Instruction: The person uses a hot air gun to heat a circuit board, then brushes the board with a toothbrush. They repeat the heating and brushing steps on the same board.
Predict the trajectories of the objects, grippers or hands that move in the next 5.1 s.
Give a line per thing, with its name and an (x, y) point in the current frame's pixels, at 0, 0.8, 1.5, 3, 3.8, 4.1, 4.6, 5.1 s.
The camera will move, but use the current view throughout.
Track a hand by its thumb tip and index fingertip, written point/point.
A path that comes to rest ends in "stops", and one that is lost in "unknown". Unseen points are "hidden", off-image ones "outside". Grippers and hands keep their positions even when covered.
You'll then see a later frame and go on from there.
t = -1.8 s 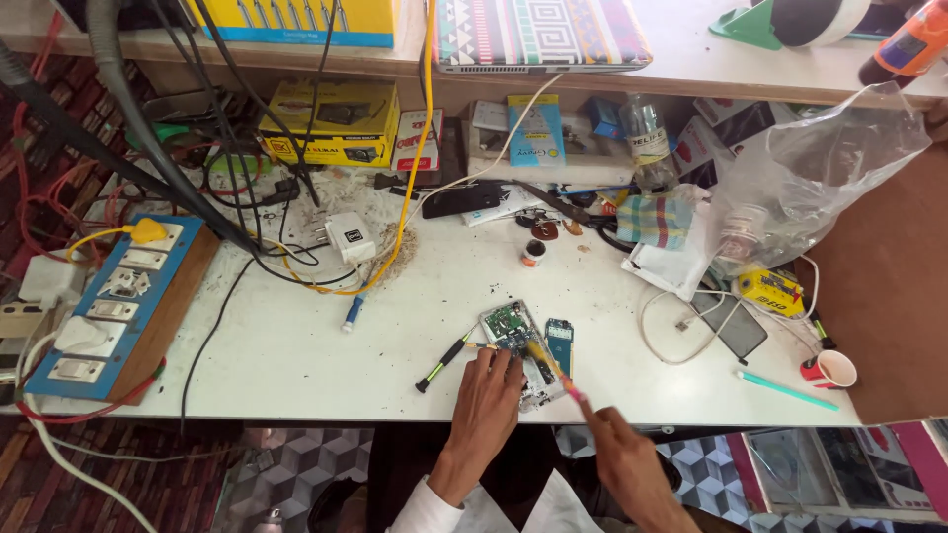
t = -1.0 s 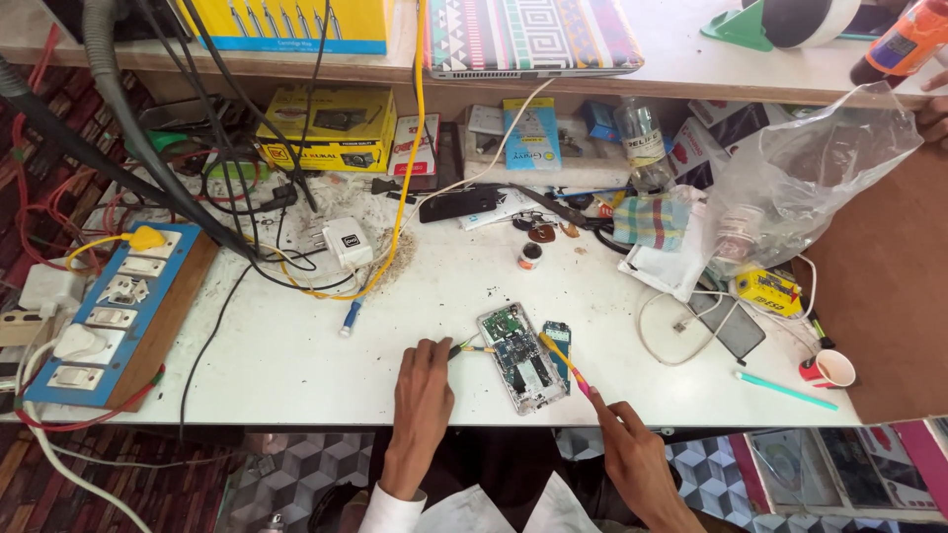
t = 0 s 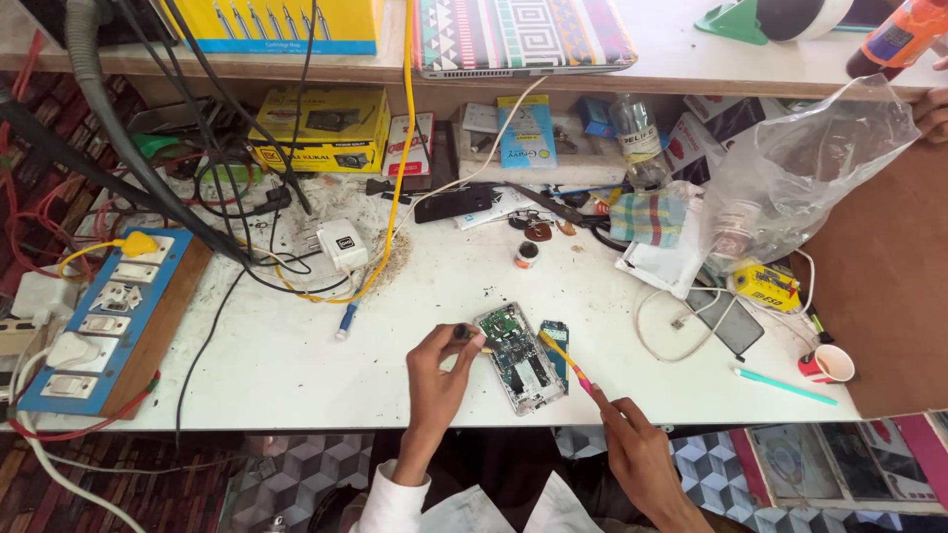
yellow and pink toothbrush: (576, 370) (551, 370) (553, 375) (543, 375) (539, 386) (527, 360) (528, 371) (533, 377)
black and green precision screwdriver: (461, 333) (491, 339) (491, 337) (479, 337) stops
right hand: (614, 430)/(597, 389) (586, 430)/(566, 381) (589, 442)/(567, 387) (578, 435)/(559, 391) (578, 446)/(551, 399) (563, 417)/(540, 370) (564, 418)/(539, 378) (575, 431)/(541, 380)

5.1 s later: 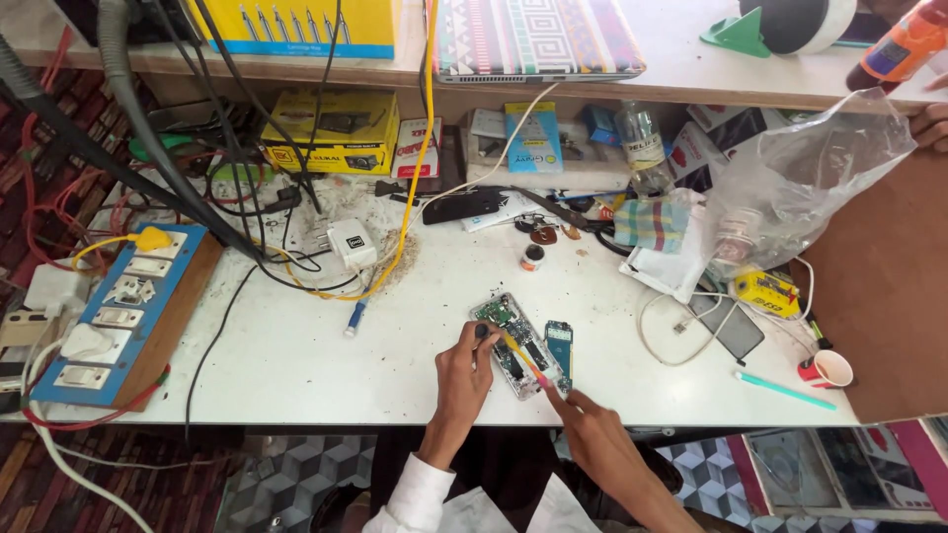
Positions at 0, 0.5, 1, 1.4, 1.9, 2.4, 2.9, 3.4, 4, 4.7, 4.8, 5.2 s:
yellow and pink toothbrush: (536, 375) (543, 386) (546, 384) (546, 382) (555, 374) (555, 376) (550, 379) (541, 379) (534, 366) (531, 366) (540, 379) (539, 377)
right hand: (578, 428)/(545, 378) (579, 437)/(554, 394) (580, 440)/(558, 393) (581, 439)/(559, 394) (587, 435)/(565, 379) (588, 438)/(569, 392) (582, 431)/(559, 389) (579, 431)/(549, 384) (575, 418)/(549, 376) (569, 415)/(542, 374) (577, 428)/(552, 389) (575, 431)/(546, 384)

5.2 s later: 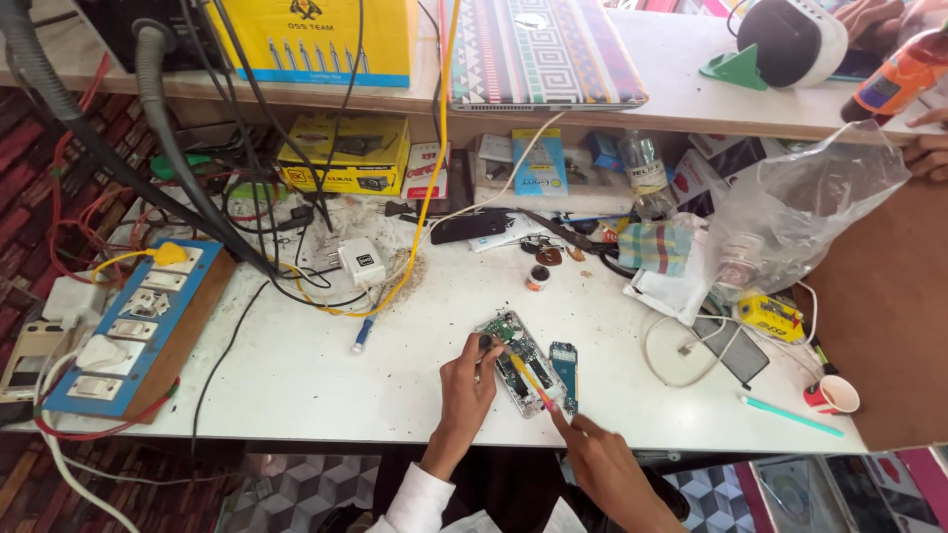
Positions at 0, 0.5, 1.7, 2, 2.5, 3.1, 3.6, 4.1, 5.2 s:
yellow and pink toothbrush: (544, 395) (550, 386) (565, 387) (568, 389) (567, 402) (559, 391) (556, 399) (546, 396) (569, 384)
right hand: (578, 449)/(550, 402) (584, 438)/(559, 391) (591, 431)/(578, 394) (590, 418)/(587, 398) (597, 455)/(585, 408) (594, 448)/(576, 397) (589, 452)/(574, 405) (571, 443)/(560, 399) (589, 414)/(581, 389)

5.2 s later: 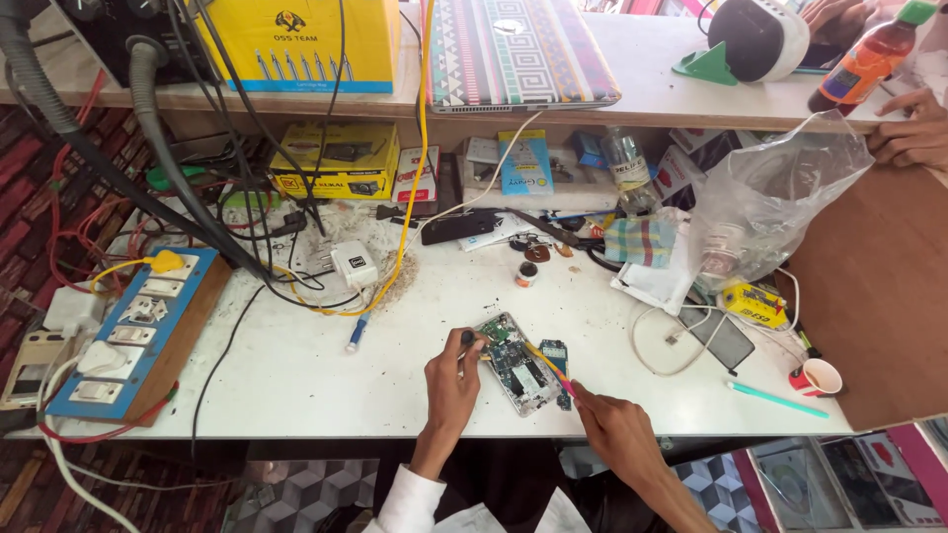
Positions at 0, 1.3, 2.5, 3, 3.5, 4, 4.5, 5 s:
yellow and pink toothbrush: (561, 379) (534, 381) (554, 360) (504, 334) (493, 335) (505, 353) (564, 382) (590, 388)
black and green precision screwdriver: (467, 339) (479, 355) (476, 354) (440, 353) (444, 354) (445, 355) (460, 357) (477, 358)
left hand: (479, 341)/(479, 337) (490, 356)/(491, 351) (488, 356)/(488, 349) (451, 351)/(449, 348) (454, 352)/(454, 349) (453, 351)/(453, 347) (470, 353)/(472, 349) (489, 359)/(490, 355)
right hand: (581, 407)/(573, 383) (563, 408)/(547, 384) (574, 386)/(565, 360) (519, 368)/(514, 338) (521, 366)/(508, 340) (532, 377)/(524, 363) (581, 372)/(595, 404) (602, 401)/(611, 401)

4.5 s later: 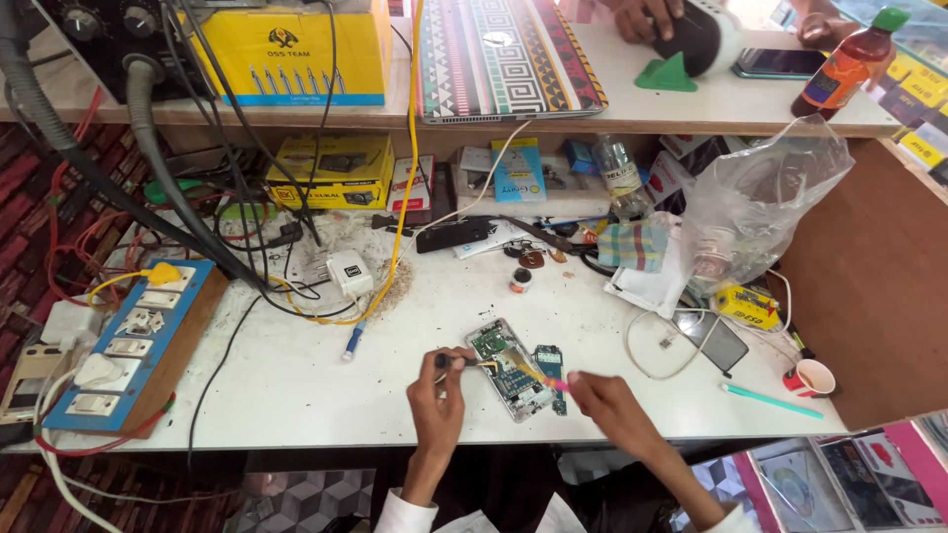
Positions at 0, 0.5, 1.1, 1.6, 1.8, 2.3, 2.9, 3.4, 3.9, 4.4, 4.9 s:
yellow and pink toothbrush: (557, 385) (583, 390) (595, 371) (586, 375) (575, 364) (587, 382) stops
black and green precision screwdriver: (452, 361) (470, 362) (415, 364) (407, 364) (416, 365) (424, 368) (426, 367) (425, 366) (427, 367) (427, 366) (420, 376)
left hand: (462, 357)/(464, 354) (482, 363)/(483, 359) (411, 362)/(407, 357) (400, 366)/(390, 359) (410, 372)/(399, 365) (417, 376)/(411, 371) (417, 376)/(411, 371) (416, 375)/(410, 370) (416, 376)/(411, 372) (416, 371)/(409, 371) (473, 393)/(471, 381)
right hand: (573, 375)/(588, 407) (595, 404)/(604, 403) (606, 388)/(609, 388) (598, 391)/(595, 373) (548, 397)/(546, 383) (494, 395)/(499, 375) (510, 391)/(505, 376) (521, 385)/(515, 374) (550, 374)/(544, 367) (518, 408)/(517, 400) (511, 511)/(517, 503)

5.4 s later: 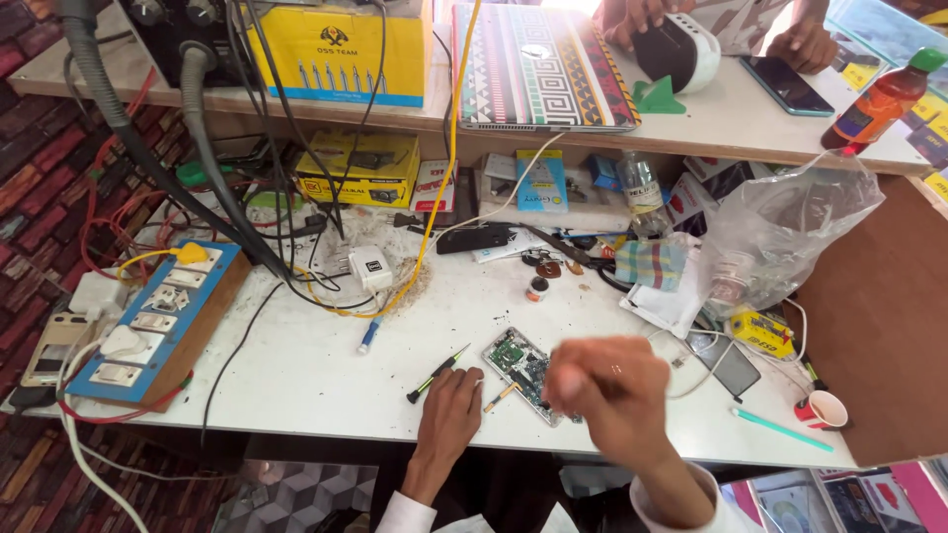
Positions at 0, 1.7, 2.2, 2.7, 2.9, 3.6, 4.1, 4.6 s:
black and green precision screwdriver: (437, 375) (437, 375) (437, 375) (437, 375) (437, 375) (437, 375) (437, 375) (390, 409)
yellow-handled soldering iron: hidden hidden hidden hidden outside (614, 399) (634, 403) (634, 403)
left hand: (479, 384)/(479, 378) (496, 392)/(493, 386) (494, 393)/(490, 390) (494, 397)/(487, 399) (480, 408)/(474, 412) (406, 392)/(398, 390) (410, 392)/(398, 374) (364, 406)/(359, 407)

